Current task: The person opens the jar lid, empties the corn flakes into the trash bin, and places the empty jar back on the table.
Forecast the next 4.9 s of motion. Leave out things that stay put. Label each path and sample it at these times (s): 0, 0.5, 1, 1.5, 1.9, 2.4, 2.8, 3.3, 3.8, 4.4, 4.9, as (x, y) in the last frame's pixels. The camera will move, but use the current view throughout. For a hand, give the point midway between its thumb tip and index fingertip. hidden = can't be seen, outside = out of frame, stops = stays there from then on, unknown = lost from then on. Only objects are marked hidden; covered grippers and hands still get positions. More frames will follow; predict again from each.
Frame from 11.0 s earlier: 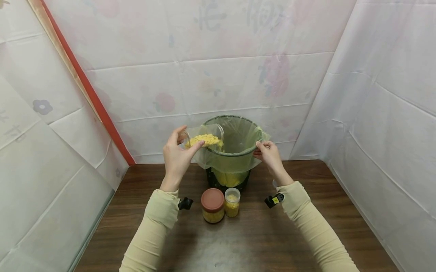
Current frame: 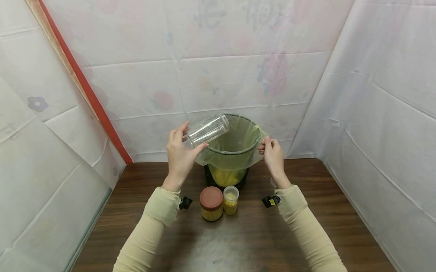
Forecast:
clear plastic jar: (207, 131) (207, 132) (203, 132) (198, 134) (194, 137) (190, 139) (188, 143) (182, 150) (179, 156) (179, 165) (179, 171)
left hand: (192, 134) (193, 136) (190, 139) (188, 142) (186, 144) (185, 147) (183, 151) (179, 157) (177, 162) (175, 171) (174, 176)
right hand: (259, 140) (261, 141) (260, 144) (261, 148) (260, 152) (258, 157) (257, 162) (253, 169) (252, 175) unknown

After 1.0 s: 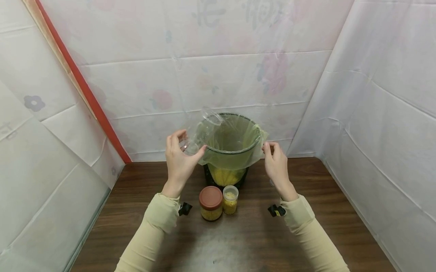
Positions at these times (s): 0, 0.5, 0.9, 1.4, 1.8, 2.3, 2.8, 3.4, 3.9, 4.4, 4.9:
clear plastic jar: (202, 131) (197, 134) (193, 136) (190, 139) (187, 143) (182, 149) (179, 156) (179, 164) (178, 171) (179, 174) (178, 176)
left hand: (190, 139) (188, 141) (185, 144) (184, 146) (183, 151) (178, 156) (176, 162) (174, 170) (173, 176) (173, 179) (173, 181)
right hand: (260, 144) (261, 147) (260, 152) (258, 156) (256, 161) (253, 168) (252, 175) unknown

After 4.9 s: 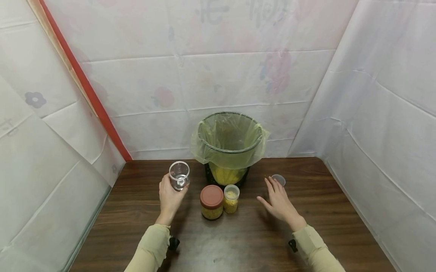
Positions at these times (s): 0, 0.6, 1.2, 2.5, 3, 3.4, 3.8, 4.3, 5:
clear plastic jar: (179, 175) (177, 177) (173, 175) (165, 171) stops
left hand: (174, 180) (172, 182) (168, 181) (159, 176) stops

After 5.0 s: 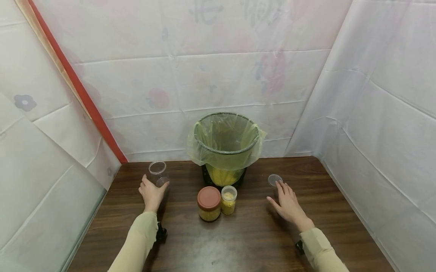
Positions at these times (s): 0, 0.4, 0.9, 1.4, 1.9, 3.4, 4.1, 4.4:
left hand: (149, 179) (147, 182) (152, 184) (159, 187) (167, 187) (182, 186) (187, 188) (189, 189)
right hand: (267, 190) (265, 190) (259, 190) (251, 192) (243, 193) (223, 195) stops

